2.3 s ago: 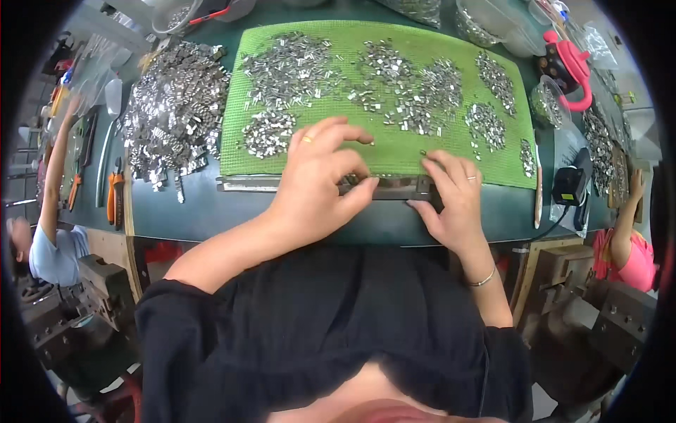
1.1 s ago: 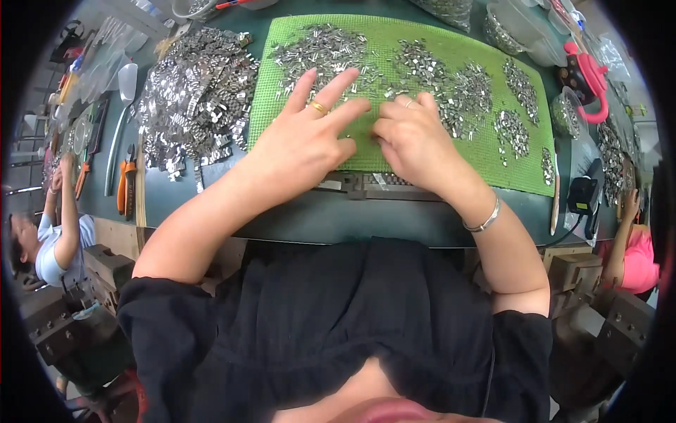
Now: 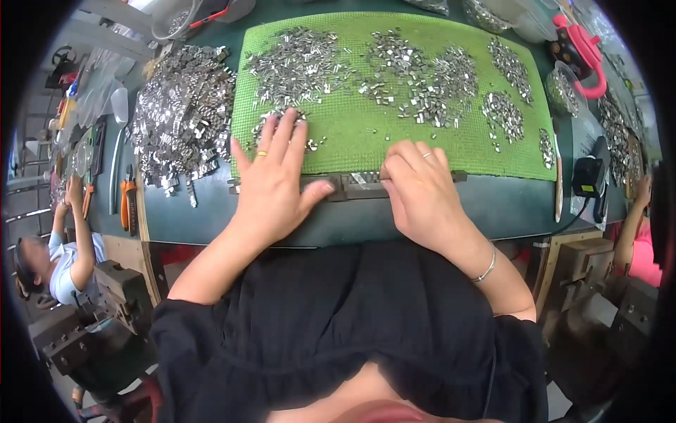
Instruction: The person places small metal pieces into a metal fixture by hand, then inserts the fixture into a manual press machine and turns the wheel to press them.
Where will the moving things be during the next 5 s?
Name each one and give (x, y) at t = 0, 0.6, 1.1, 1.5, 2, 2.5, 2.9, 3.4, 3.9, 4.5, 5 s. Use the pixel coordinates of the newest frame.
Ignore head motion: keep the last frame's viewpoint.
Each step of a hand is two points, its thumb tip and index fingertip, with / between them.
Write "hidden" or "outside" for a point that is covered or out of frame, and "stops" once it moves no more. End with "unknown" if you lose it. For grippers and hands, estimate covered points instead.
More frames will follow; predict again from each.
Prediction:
left hand: (328, 186)/(303, 127) (349, 192)/(325, 131) (299, 123)/(300, 112) (320, 120)/(320, 114) (342, 136)/(348, 128) (350, 132)/(345, 126) (340, 136)/(339, 129) (326, 137)/(327, 130) (328, 135)/(328, 130) (333, 132)/(332, 127) (365, 183)/(365, 178)
right hand: (389, 183)/(390, 177) (386, 153)/(380, 147) (337, 112)/(335, 115) (355, 108)/(353, 109) (373, 112)/(371, 111) (373, 114)/(369, 112) (404, 163)/(396, 156) (400, 181)/(397, 177) (356, 147)/(350, 145) (385, 112)/(383, 112) (402, 132)/(394, 128)

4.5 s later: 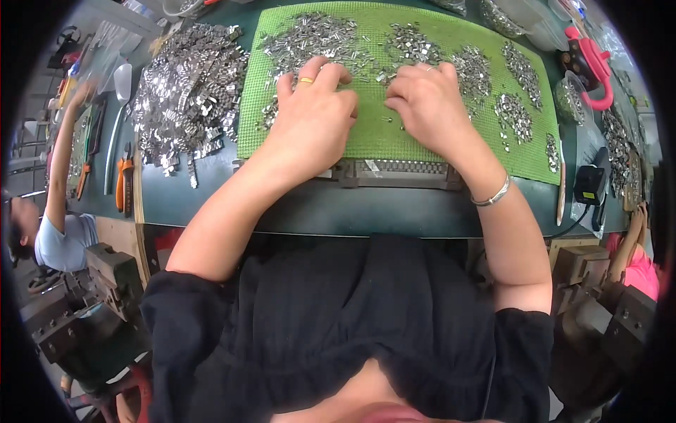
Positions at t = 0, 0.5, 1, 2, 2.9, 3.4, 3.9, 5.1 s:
left hand: (347, 119)/(346, 113) (376, 171)/(377, 166) (328, 119)/(330, 104) (337, 110)/(338, 103) (390, 180)/(402, 171) (389, 172)/(401, 156) (415, 151)/(425, 137) (467, 135)/(474, 126)
right hand: (399, 103)/(397, 103) (416, 124)/(409, 118) (415, 172)/(415, 166) (413, 125)/(409, 118) (423, 173)/(421, 167) (410, 184)/(417, 178) (426, 197)/(430, 174) (505, 176)/(506, 157)

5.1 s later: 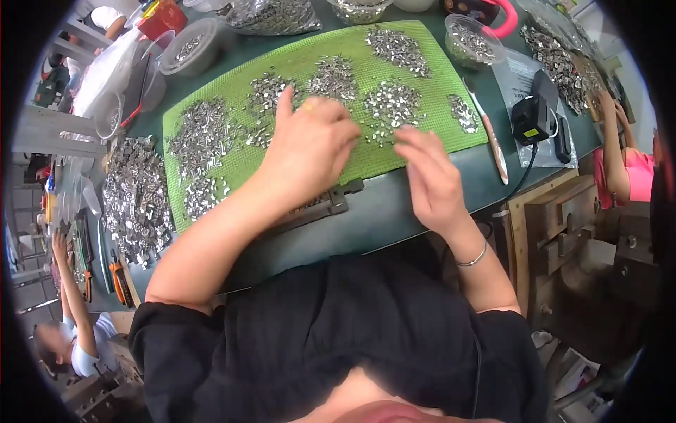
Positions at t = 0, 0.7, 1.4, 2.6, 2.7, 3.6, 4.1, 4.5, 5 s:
left hand: (349, 149)/(354, 137) (353, 160)/(353, 156) (310, 196)/(308, 188) (344, 146)/(354, 134) (345, 144)/(353, 133) (302, 183)/(301, 179) (308, 205)/(306, 203) (294, 180)/(292, 141) (303, 216)/(302, 178)
right hand: (408, 168)/(396, 150) (407, 156)/(408, 153) (349, 197)/(347, 194) (464, 139)/(460, 119) (463, 138)/(459, 118) (454, 126)/(450, 121) (453, 127)/(449, 124) (377, 168)/(363, 160) (365, 162)/(361, 162)

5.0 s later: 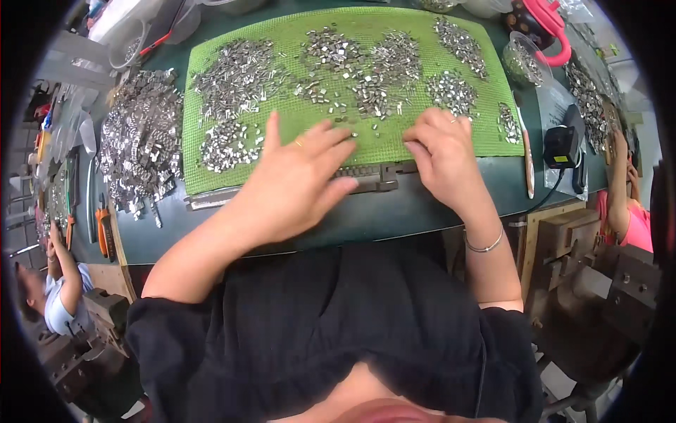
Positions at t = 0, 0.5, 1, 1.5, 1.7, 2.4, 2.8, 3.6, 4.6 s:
left hand: (342, 183)/(348, 142) (351, 130)/(347, 127) (319, 170)/(325, 168) (323, 158)/(321, 153) (324, 134)/(324, 128) (319, 191)/(327, 174) (342, 111)/(318, 63) (359, 116)/(354, 79) (339, 150)/(339, 141)
right hand: (414, 142)/(411, 142) (391, 171)/(387, 164) (382, 170)/(383, 157) (384, 135)/(382, 134) (373, 144)/(374, 147) (366, 199)/(354, 167) (370, 193)/(364, 163) (386, 135)/(384, 123) (366, 161)/(369, 161)

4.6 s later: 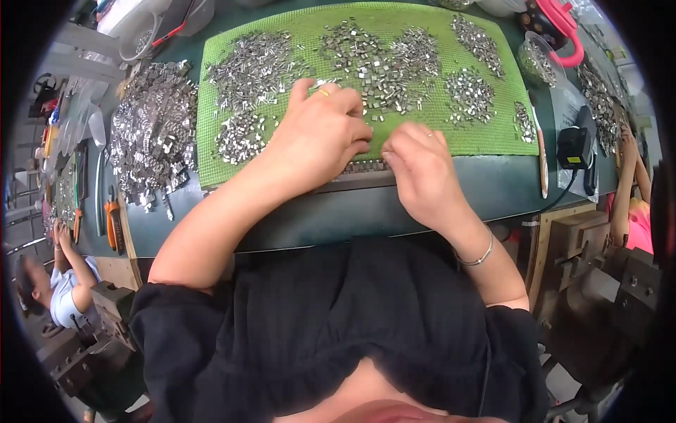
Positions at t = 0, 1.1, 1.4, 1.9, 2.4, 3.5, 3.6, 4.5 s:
left hand: (360, 144)/(360, 136) (348, 143)/(348, 133) (339, 178)/(350, 156) (342, 144)/(344, 129) (355, 152)/(350, 143) (369, 171)/(376, 149) (367, 175)/(374, 152) (363, 113)/(362, 106)
right hand: (387, 157)/(390, 156) (384, 156)/(383, 137) (371, 133)/(375, 128) (396, 158)/(396, 153) (408, 147)/(407, 135) (389, 169)/(390, 162) (390, 167)/(391, 161) (389, 162)/(387, 159)

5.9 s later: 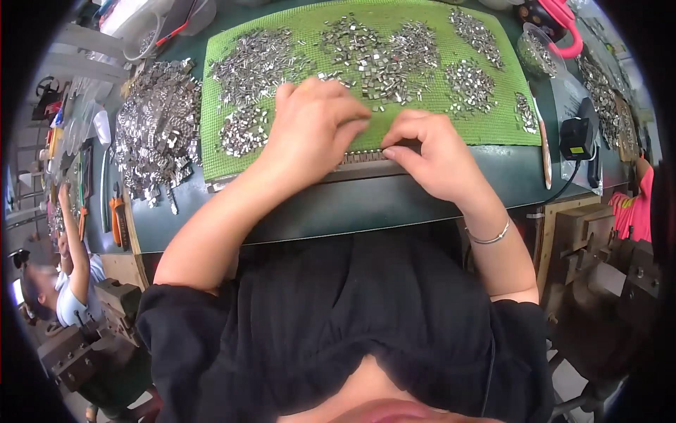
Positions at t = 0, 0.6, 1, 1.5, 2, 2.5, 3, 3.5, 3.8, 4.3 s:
long dark metal fixture: (331, 170) (331, 170) (331, 170) (331, 170) (331, 170) (331, 170) (324, 168) (370, 164) stops
left hand: (360, 125)/(361, 117) (352, 128)/(351, 122) (372, 104)/(369, 97) (365, 121)/(362, 113) (377, 118)/(376, 113) (376, 172)/(389, 155) (235, 191)/(217, 176) (409, 173)/(407, 154) (374, 182)/(375, 157) (392, 132)/(399, 101)
right hand: (391, 149)/(388, 145) (380, 105)/(384, 107) (401, 143)/(405, 147) (408, 179)/(406, 150) (408, 175)/(408, 147) (409, 174)/(410, 147) (442, 159)/(441, 141) (439, 157)/(442, 148) (421, 145)/(418, 130) (427, 138)/(416, 116)

